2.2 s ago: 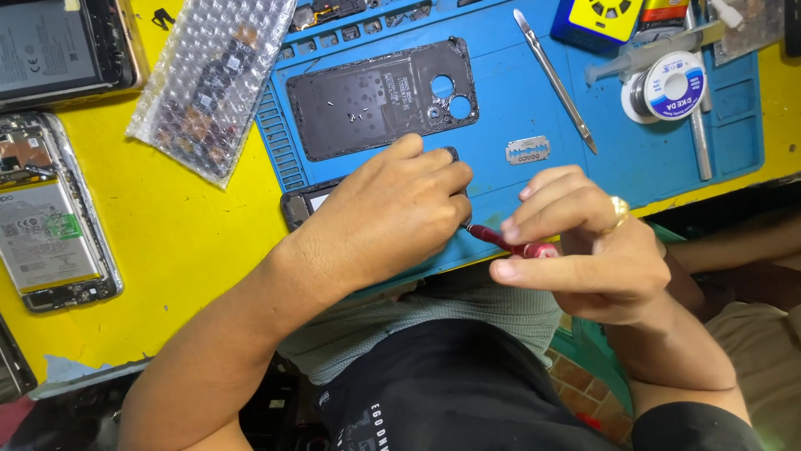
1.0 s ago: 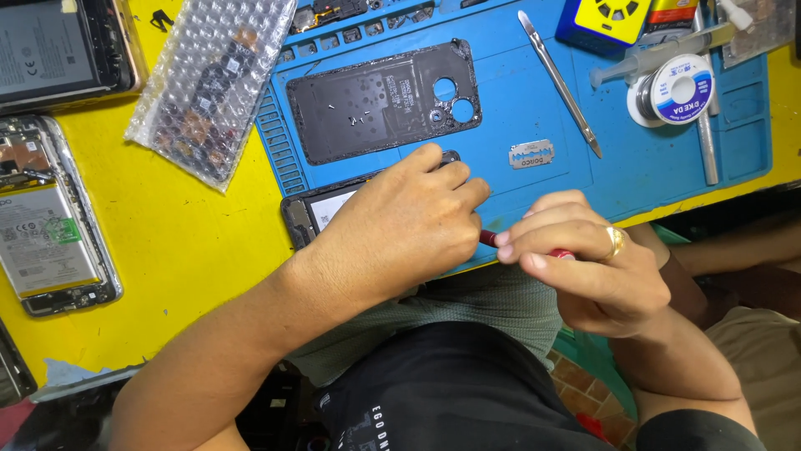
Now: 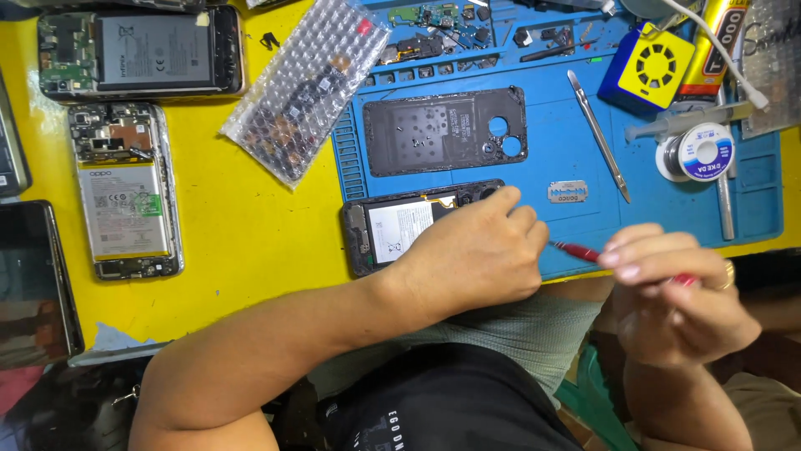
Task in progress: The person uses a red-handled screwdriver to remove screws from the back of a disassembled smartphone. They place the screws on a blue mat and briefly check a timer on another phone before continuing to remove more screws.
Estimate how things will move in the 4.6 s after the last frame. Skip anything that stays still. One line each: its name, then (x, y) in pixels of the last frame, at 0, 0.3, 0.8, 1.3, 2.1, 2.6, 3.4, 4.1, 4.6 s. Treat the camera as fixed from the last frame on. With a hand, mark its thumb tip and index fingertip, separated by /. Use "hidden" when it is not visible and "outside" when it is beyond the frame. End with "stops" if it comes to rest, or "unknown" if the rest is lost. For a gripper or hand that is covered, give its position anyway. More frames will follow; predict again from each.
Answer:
red-handled screwdriver: (613, 261) (615, 206) (593, 188) (589, 178) (655, 163) (657, 162) (658, 162) (624, 167) (560, 140)
opened black smartphone with white battery: (423, 228) (434, 230) (434, 230) (443, 230) (455, 241) (443, 233) (443, 233) (443, 233) (434, 235)
left hand: (524, 248)/(507, 264) (475, 198)/(470, 199) (412, 126)/(406, 124) (463, 213)/(456, 224) (488, 196)/(480, 206) (461, 165)/(459, 174) (523, 191)/(502, 212) (463, 245)/(443, 186) (469, 236)/(453, 194)
right hand: (643, 281)/(658, 279) (611, 211)/(654, 187) (573, 196)/(639, 147) (565, 183)/(614, 132) (635, 157)/(715, 122) (634, 156)/(712, 123) (639, 156)/(718, 123) (608, 167)/(678, 127) (540, 147)/(535, 99)

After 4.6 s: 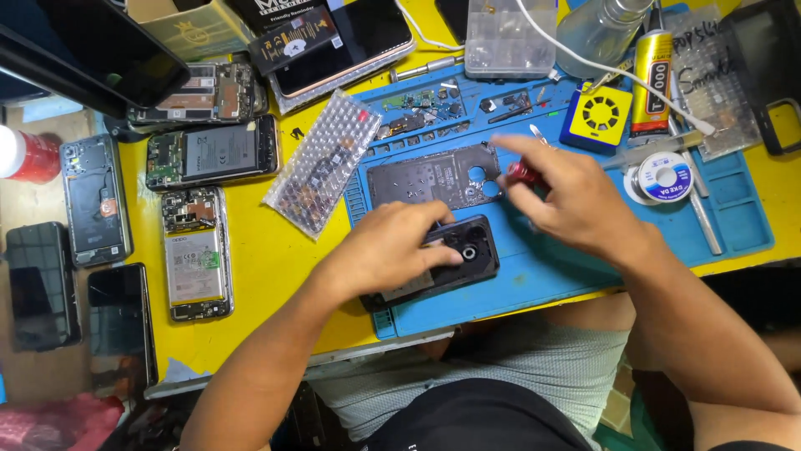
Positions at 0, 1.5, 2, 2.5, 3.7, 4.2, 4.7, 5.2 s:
red-handled screwdriver: (523, 175) (460, 179) (463, 173) (447, 167) (253, 80) (272, 85) (280, 75) (312, 83)
opened black smartphone with white battery: (429, 263) (413, 268) stops
black smartphone with timer app: (106, 56) (74, 29) (77, 35) (114, 62) (190, 93) (205, 93) (198, 93) (176, 93)
left hand: (458, 261)/(444, 229) (118, 9)/outside outside (34, 41)/(51, 20) (125, 114)/(140, 90) (140, 117)/(156, 93) (139, 115)/(148, 88) (123, 110)/(145, 101)
right hand: (509, 183)/(496, 147) (446, 186)/(432, 176) (450, 179)/(437, 174) (429, 172)/(423, 165) (213, 97)/(232, 95) (236, 110)/(257, 100) (242, 98)/(250, 78) (279, 101)/(277, 83)

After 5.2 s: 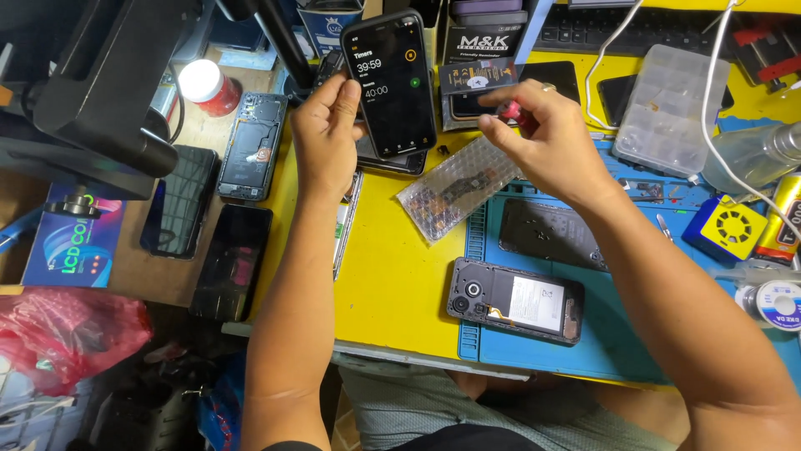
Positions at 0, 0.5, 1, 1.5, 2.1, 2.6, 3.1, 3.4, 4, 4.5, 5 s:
red-handled screwdriver: (514, 114) (484, 86) (498, 100) (512, 127) (594, 168) (595, 166) (600, 175) (624, 170) (683, 206) (746, 251) (657, 307)
black smartphone with timer app: (390, 85) (414, 92) (398, 83) (354, 63) (328, 29) (321, 14) (321, 2) (319, 2) (323, 8) (350, 61) (350, 61)
left hand: (356, 84)/(370, 83) (378, 92)/(386, 76) (361, 85)/(369, 71) (319, 65)/(330, 54) (292, 27)/(290, 10) (362, 36)/(290, 26) outside (353, 0)/outside outside (313, 49)/(290, 39) (553, 286)/(558, 276)
right hand: (482, 119)/(481, 104) (450, 93)/(454, 89) (461, 105)/(460, 93) (482, 131)/(478, 120) (560, 171)/(557, 156) (563, 171)/(560, 155) (568, 175)/(565, 160) (589, 169)/(590, 154) (645, 202)/(642, 186) (768, 250)/(708, 230) (627, 320)/(691, 281)

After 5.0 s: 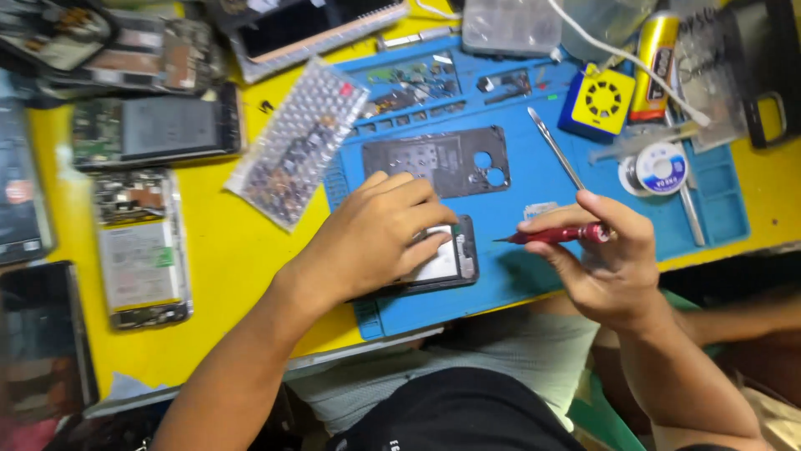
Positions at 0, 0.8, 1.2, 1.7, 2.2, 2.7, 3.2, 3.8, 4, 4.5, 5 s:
red-handled screwdriver: (558, 234) (523, 242) (516, 244) (497, 251) (499, 242) (510, 249) (528, 251) (537, 250) (539, 250) (514, 254) (512, 252)
opened black smartphone with white battery: (411, 258) (422, 245) (422, 245) (422, 246) (413, 245) (413, 246) (414, 247) (420, 247) (420, 247) (420, 247) (413, 250)
left hand: (447, 236)/(450, 222) (450, 233)/(445, 228) (450, 231)/(445, 227) (454, 231)/(447, 227) (483, 252)/(458, 247) (481, 245)/(461, 250) (476, 238)/(465, 255) (448, 183)/(431, 182) (439, 157)/(419, 151) (445, 154)/(445, 147) (485, 256)/(472, 244)
right hand: (533, 251)/(586, 199) (520, 253)/(548, 220) (510, 252)/(536, 230) (489, 287)/(492, 259) (517, 259)/(499, 240) (528, 264)/(523, 243) (550, 256)/(547, 240) (543, 252)/(557, 223) (541, 253)/(556, 225) (521, 266)/(510, 256) (505, 290)/(505, 252)

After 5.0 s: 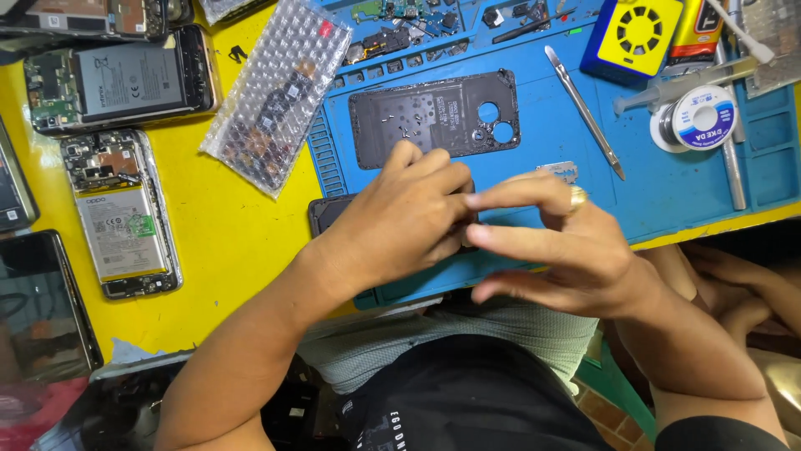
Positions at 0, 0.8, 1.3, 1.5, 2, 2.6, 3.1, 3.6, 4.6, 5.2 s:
red-handled screwdriver: (491, 228) (486, 224) (494, 230) (504, 229) (562, 195) (524, 201) (511, 199) (497, 198) (499, 212) (535, 210)
left hand: (469, 230)/(455, 218) (461, 219)/(449, 204) (470, 212)/(452, 230) (470, 208)/(452, 236) (465, 191)/(460, 203) (393, 123)/(379, 125) (435, 159)/(426, 152) (461, 216)/(450, 203) (462, 204)/(452, 199) (477, 190)/(468, 210)
right hand: (485, 270)/(480, 230) (503, 278)/(508, 229) (503, 271)/(510, 226) (542, 244)/(524, 231) (548, 209)/(597, 159) (519, 214)/(550, 172) (484, 243)/(485, 204) (506, 224)/(493, 189) (517, 227)/(510, 204) (551, 222)/(581, 195)

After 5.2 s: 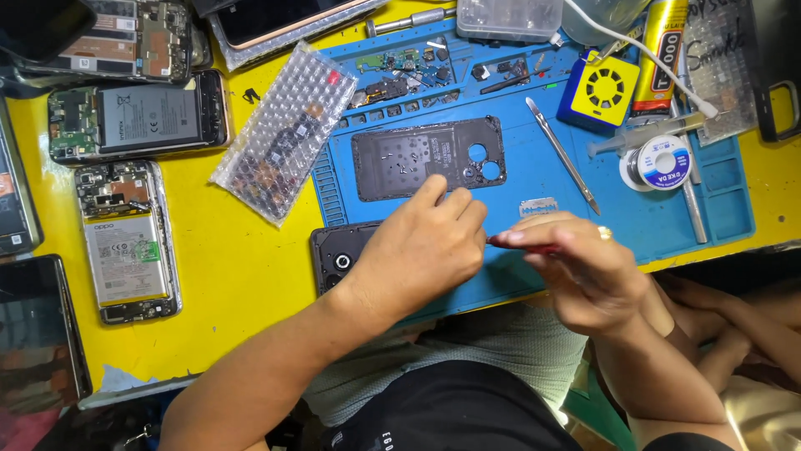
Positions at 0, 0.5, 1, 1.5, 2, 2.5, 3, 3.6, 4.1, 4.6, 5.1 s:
red-handled screwdriver: (523, 243) (521, 224) (472, 235) (455, 235) (459, 241) hidden hidden (530, 201) (498, 209) (460, 212) (446, 207)
left hand: (470, 224)/(461, 242) (391, 156)/(386, 155) (402, 165)/(391, 173) (448, 234)/(440, 222) (446, 233)/(441, 231) (430, 230)/(430, 217) (451, 235)/(437, 231) (453, 221)/(445, 238) (399, 156)/(388, 159) (399, 159)/(391, 162) (434, 226)/(429, 210)
right hand: (537, 254)/(562, 231) (507, 240)/(550, 189) (468, 250)/(483, 221) (489, 235)/(470, 224) (479, 250)/(469, 231) (476, 267)/(466, 225) (475, 278)/(472, 233) (525, 215)/(555, 169) (489, 223)/(518, 173) (482, 217)/(466, 195) (477, 210)/(453, 190)

